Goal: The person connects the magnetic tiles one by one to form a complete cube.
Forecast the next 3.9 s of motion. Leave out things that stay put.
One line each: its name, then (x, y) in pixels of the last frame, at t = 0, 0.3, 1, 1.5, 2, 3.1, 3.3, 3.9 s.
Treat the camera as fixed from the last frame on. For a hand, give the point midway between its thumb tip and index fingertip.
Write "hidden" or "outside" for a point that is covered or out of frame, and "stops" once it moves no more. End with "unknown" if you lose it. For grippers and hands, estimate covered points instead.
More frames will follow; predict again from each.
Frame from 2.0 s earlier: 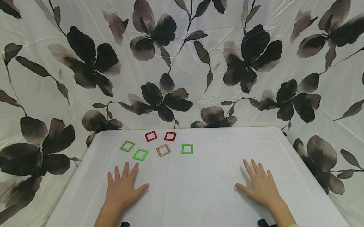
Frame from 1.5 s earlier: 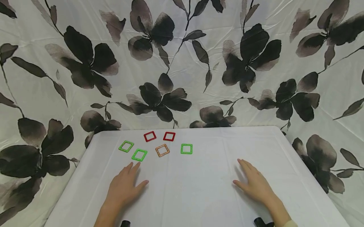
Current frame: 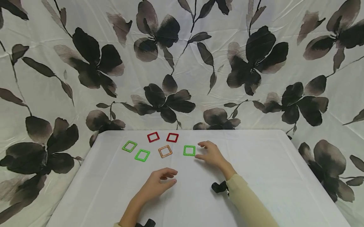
green square magnetic tile: (189, 151) (189, 151) (189, 150) (191, 151) (197, 155) (206, 175) (205, 177) (203, 179)
left hand: (172, 175) (173, 177) (168, 173) (164, 171) (158, 166) (155, 161) stops
right hand: (191, 150) (188, 149) (187, 150) (188, 151) (194, 155) (203, 175) (202, 177) (200, 178)

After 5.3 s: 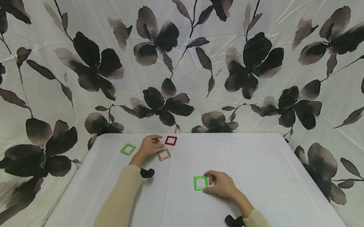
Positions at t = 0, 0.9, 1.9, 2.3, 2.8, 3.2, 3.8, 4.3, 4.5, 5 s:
red square magnetic tile: (171, 141) (171, 141) (171, 140) (171, 139) (175, 141) (179, 152) (187, 161) (194, 166) (196, 167) (199, 170)
left hand: (159, 141) (163, 139) (163, 139) (162, 135) (166, 139) (170, 149) (177, 158) (184, 162) (187, 164) (189, 166)

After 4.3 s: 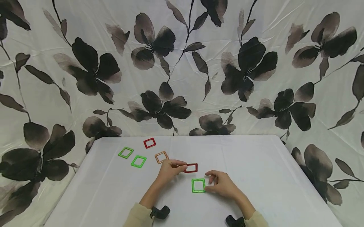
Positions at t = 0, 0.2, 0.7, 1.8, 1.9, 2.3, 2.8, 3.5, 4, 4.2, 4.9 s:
red square magnetic tile: (191, 168) (194, 169) (196, 172) (198, 175) (198, 175) (198, 174) (199, 175) (199, 176) (200, 176) (201, 176) (205, 177)
left hand: (182, 164) (184, 166) (187, 169) (189, 172) (189, 172) (189, 172) (189, 172) (188, 172) (186, 178) (187, 182) (188, 181)

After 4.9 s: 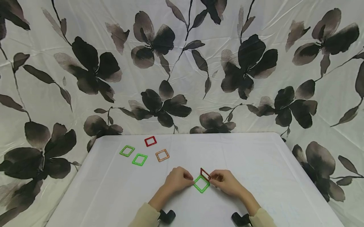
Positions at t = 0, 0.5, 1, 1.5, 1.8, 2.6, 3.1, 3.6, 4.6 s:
right hand: (203, 179) (200, 177) (201, 177) (201, 178) (201, 179) (201, 178) (200, 171) stops

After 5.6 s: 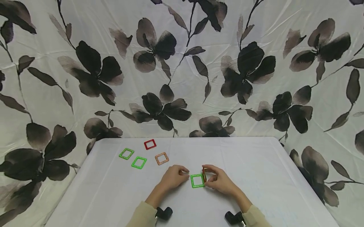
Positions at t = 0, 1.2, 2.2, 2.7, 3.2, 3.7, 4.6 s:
orange square magnetic tile: (162, 158) (162, 158) (165, 157) (182, 162) (191, 168) (195, 170) (197, 171)
left hand: (183, 173) (152, 157) (156, 154) (172, 159) (182, 164) (185, 167) (188, 168)

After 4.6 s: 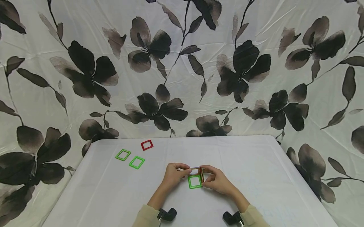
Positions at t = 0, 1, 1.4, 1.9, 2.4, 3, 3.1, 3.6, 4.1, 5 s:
red square magnetic tile: (201, 175) (201, 179) (200, 182) (198, 185) (195, 186) stops
green square magnetic tile: (136, 162) (136, 162) (136, 162) (136, 162) (136, 162) (136, 162) (136, 162) (136, 162) (136, 162) (148, 161)
left hand: (185, 168) (181, 173) (177, 173) (168, 172) (144, 166) (125, 164) (125, 163) (125, 164) (127, 164) (139, 159)
right hand: (196, 174) (194, 177) (195, 178) (195, 180) (194, 181) (193, 181) (194, 180) stops

